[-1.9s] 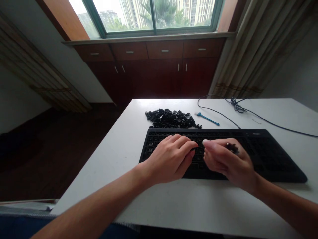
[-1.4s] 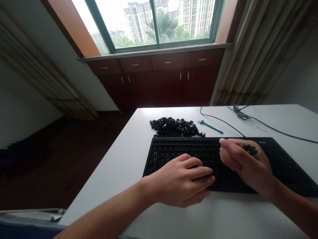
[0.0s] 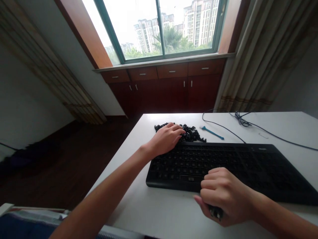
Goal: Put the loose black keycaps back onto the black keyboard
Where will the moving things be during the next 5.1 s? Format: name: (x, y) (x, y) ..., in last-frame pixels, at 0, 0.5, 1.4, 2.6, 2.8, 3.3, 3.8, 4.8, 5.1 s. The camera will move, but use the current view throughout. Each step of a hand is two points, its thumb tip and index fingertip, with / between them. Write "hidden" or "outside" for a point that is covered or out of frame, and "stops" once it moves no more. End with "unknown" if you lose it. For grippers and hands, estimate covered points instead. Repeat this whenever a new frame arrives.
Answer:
handful of black keycaps: (216, 212) (217, 213) (237, 150) (239, 149) (251, 143) (292, 173) (287, 185) (286, 181) (285, 181)
black keycap: hidden hidden (203, 138) (216, 141) (227, 130) (260, 156) (256, 166) stops
left hand: (180, 136)/(186, 134) (183, 135)/(187, 134) (199, 138)/(211, 135) (214, 158)/(205, 146) (207, 181)/(195, 157) (191, 190)/(185, 164) stops
right hand: (200, 198)/(213, 207) (201, 199)/(214, 207) (220, 145)/(220, 135) (221, 147)/(217, 142) (232, 138)/(230, 133) (267, 168)/(265, 159) (266, 177)/(258, 165) (264, 175)/(260, 165) (263, 174)/(259, 165)

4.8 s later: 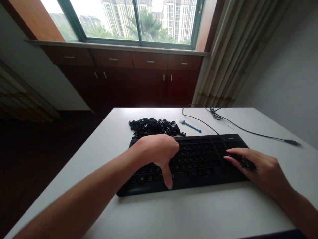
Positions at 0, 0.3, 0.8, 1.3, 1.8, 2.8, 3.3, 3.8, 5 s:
handful of black keycaps: (247, 164) (247, 165) (250, 167) (256, 160) (253, 167) (252, 165) (282, 159) hidden (227, 134)
left hand: (171, 191)/(163, 163) (172, 189)/(163, 162) (171, 190)/(163, 162) (171, 191)/(164, 163) (171, 191)/(163, 163) (170, 190)/(163, 163) (170, 193)/(164, 163) (171, 192)/(163, 163) (166, 130)/(167, 126)
right hand: (232, 161)/(230, 153) (232, 161)/(229, 154) (235, 162)/(230, 156) (239, 159)/(234, 152) (238, 163)/(230, 157) (240, 164)/(230, 158) (256, 150)/(257, 157) (246, 123)/(261, 145) (214, 130)/(221, 138)

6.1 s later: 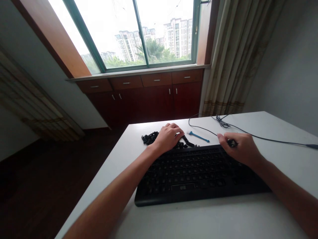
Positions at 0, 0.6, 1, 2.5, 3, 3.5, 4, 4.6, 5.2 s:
handful of black keycaps: (232, 143) (225, 152) (223, 154) (239, 139) (259, 142) (280, 163) stops
black keycap: hidden (206, 143) (206, 145) (220, 130) (237, 134) (252, 152) (254, 154) stops
left hand: (185, 134)/(184, 135) (205, 146)/(204, 144) (206, 151)/(202, 145) (194, 184)/(182, 165) (183, 199)/(177, 171) stops
right hand: (219, 139)/(230, 148) (213, 149)/(207, 142) (212, 152)/(205, 143) (223, 138)/(222, 134) (243, 141)/(239, 136) (263, 162)/(256, 155) stops

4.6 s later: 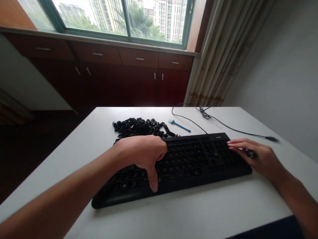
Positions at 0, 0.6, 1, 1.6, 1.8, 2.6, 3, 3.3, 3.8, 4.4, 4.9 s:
handful of black keycaps: (250, 153) (249, 154) (250, 154) hidden hidden (218, 130) (210, 137) (207, 139) (205, 142) stops
left hand: (155, 194)/(154, 163) (154, 194)/(154, 163) (154, 195)/(154, 163) (153, 194)/(154, 163) (153, 194)/(154, 163) (130, 125)/(136, 120) (135, 126)/(143, 120) (145, 134)/(154, 127) (144, 138)/(155, 133) (147, 136)/(154, 134) (150, 136)/(155, 135)
right hand: (236, 153)/(231, 148) (235, 153)/(229, 148) (235, 153)/(231, 147) (253, 116)/(264, 137) (246, 115)/(259, 134) (205, 127)/(209, 132) (197, 136)/(204, 141) (195, 138)/(200, 142) (193, 141)/(200, 146) (193, 142)/(196, 145) (192, 142)/(195, 145)

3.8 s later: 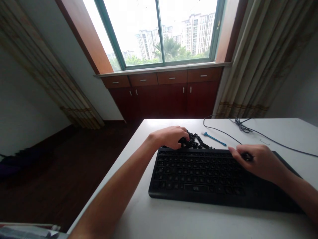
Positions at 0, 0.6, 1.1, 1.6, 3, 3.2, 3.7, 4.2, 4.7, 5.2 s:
left hand: (181, 145)/(189, 141) (183, 144)/(189, 142) (186, 144)/(190, 143) (188, 144)/(192, 142) (207, 145)/(209, 143) (221, 152)/(221, 148) (220, 142)/(225, 143) (216, 149)/(222, 142) (215, 152)/(221, 143) (214, 152)/(219, 144)
right hand: (231, 154)/(239, 160) (230, 155)/(235, 159) (230, 155)/(233, 158) (229, 155)/(235, 160) (228, 156)/(226, 147) (227, 158)/(223, 148) (231, 155)/(227, 145) stops

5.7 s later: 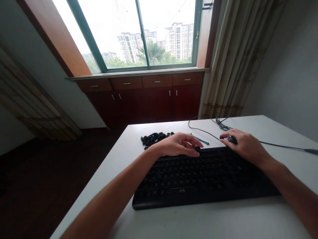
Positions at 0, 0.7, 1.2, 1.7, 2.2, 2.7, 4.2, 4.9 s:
handful of black keycaps: (232, 139) (226, 144) (227, 142) (226, 144) (222, 148) (221, 148) (215, 161) (216, 162)
black keycap: (211, 146) (214, 144) (214, 146) (214, 146) (212, 145) (212, 146) (199, 158) (200, 159)
black keycap: (198, 149) (199, 153) (200, 148) (201, 148) (195, 142) (196, 144) hidden hidden
left hand: (199, 156)/(203, 148) (201, 160)/(205, 153) (202, 155)/(204, 148) (204, 154)/(204, 147) (197, 145)/(198, 141) (199, 147)/(200, 143) (182, 182)/(191, 179) (182, 182)/(191, 180)
right hand: (222, 140)/(221, 138) (218, 144)/(217, 144) (218, 141)/(216, 138) (217, 142)/(214, 141) (212, 148)/(210, 143) (211, 147)/(211, 147) (206, 161)/(199, 157) (209, 162)/(202, 162)

